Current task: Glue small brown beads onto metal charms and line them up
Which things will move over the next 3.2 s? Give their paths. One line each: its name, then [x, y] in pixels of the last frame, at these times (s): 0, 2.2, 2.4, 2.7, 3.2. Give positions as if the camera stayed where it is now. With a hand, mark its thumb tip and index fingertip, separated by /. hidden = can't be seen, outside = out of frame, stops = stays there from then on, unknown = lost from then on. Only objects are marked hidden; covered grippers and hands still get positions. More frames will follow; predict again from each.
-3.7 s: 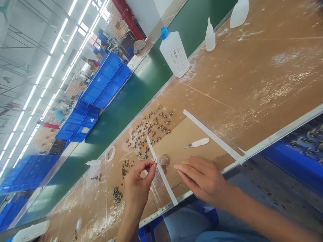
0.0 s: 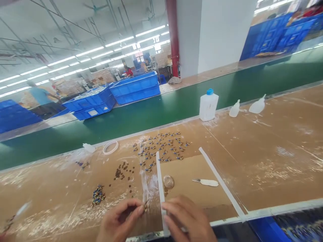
left hand: [145, 197]/[144, 201] [132, 209]/[136, 206] [129, 220]/[135, 213] [129, 204]/[132, 202] [131, 203]/[134, 200]

